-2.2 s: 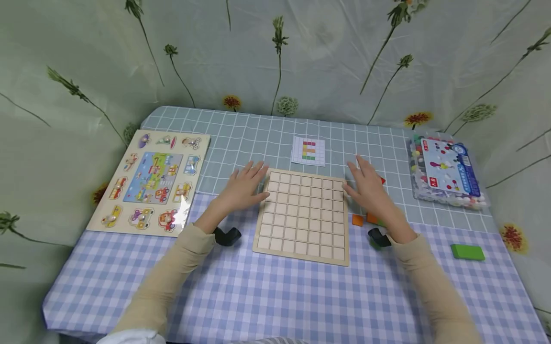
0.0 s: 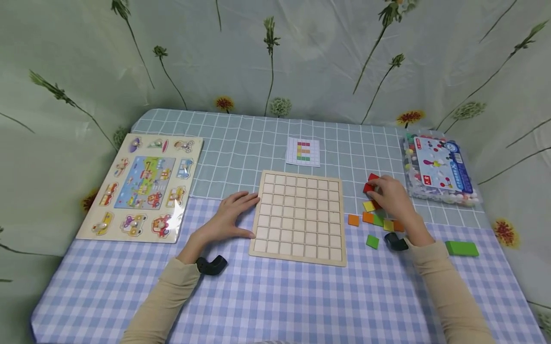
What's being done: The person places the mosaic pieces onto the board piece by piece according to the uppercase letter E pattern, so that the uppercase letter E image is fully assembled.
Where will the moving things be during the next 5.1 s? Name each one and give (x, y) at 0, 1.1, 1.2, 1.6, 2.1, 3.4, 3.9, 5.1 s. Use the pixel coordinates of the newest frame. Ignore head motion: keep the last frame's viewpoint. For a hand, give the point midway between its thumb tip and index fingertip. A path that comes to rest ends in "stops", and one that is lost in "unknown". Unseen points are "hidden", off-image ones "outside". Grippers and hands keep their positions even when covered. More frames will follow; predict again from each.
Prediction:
red square tile: (368, 188) (311, 182) (306, 184) (300, 187) (294, 190) stops
right hand: (367, 190) (308, 184) (303, 185) (296, 189) (290, 191) (348, 177) (371, 176) (370, 181)

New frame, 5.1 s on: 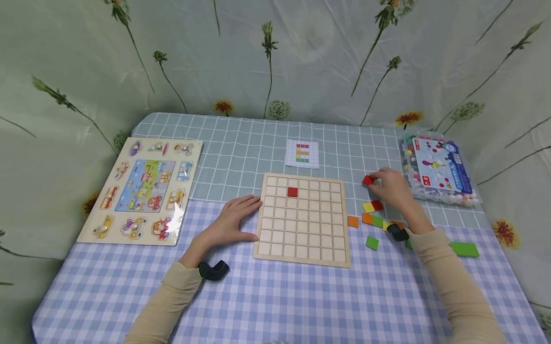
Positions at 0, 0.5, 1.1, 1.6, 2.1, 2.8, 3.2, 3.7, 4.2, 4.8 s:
red square tile: (368, 181) (347, 183) (321, 191) (311, 193) (304, 192) stops
right hand: (369, 182) (348, 185) (320, 191) (310, 193) (303, 194) (336, 192) (361, 195) (374, 200) (375, 205) (370, 200)

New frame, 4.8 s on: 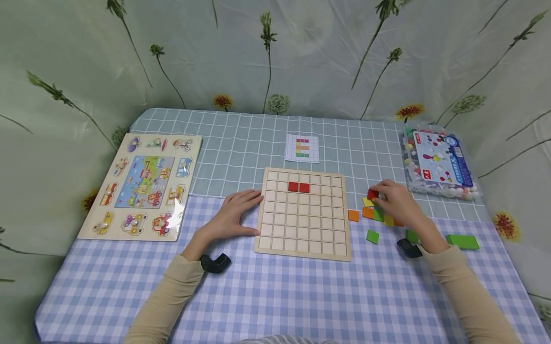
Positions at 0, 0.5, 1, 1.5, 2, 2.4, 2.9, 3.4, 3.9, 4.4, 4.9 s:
red square tile: (373, 194) (347, 188) (328, 184) (318, 188) stops
right hand: (370, 195) (344, 189) (324, 186) (314, 188) (311, 189) (320, 188) (344, 191) (365, 200) (367, 202) (368, 202) (360, 200)

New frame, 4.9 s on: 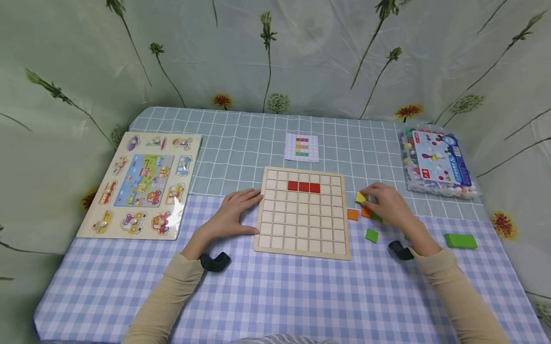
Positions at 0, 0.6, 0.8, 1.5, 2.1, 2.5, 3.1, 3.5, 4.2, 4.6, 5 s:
yellow square tile: (361, 198) (330, 198) (322, 198) (301, 196) (292, 195) stops
right hand: (359, 199) (329, 199) (321, 198) (298, 197) (290, 198) (297, 197) (333, 200) (351, 204) (352, 216) (353, 216) (342, 212)

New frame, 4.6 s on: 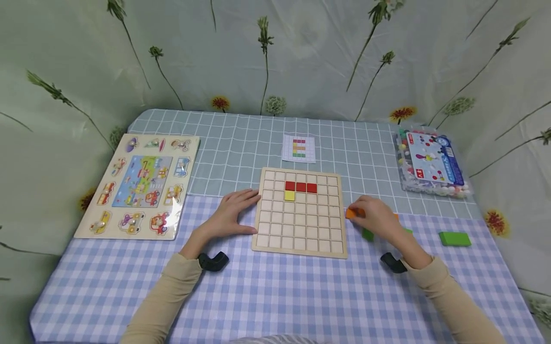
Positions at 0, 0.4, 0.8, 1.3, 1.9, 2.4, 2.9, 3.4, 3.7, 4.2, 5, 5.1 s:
orange square tile: (350, 213) (342, 209) (323, 206) (298, 205) (290, 205) stops
orange square tile: (362, 211) (362, 211) (362, 211) (362, 211) (362, 211) (362, 211) (362, 211) (362, 210) (362, 209) (362, 211) (352, 209) (347, 208)
right hand: (349, 215) (339, 211) (320, 208) (295, 205) (285, 207) (287, 206) (316, 200) (347, 204) (358, 208) (363, 213) (351, 211) (345, 210)

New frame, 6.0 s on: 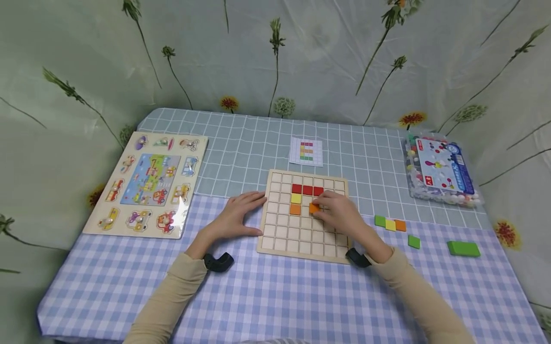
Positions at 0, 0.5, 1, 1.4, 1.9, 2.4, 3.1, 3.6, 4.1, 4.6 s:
orange square tile: (400, 226) (400, 226) (400, 226) (400, 226) (400, 226) (400, 226) (401, 224) (402, 224) (376, 218) (347, 216)
right hand: (311, 210) (306, 212) (302, 212) (310, 210) (346, 213) (383, 219) (398, 226) (399, 225) (374, 219) (342, 217)

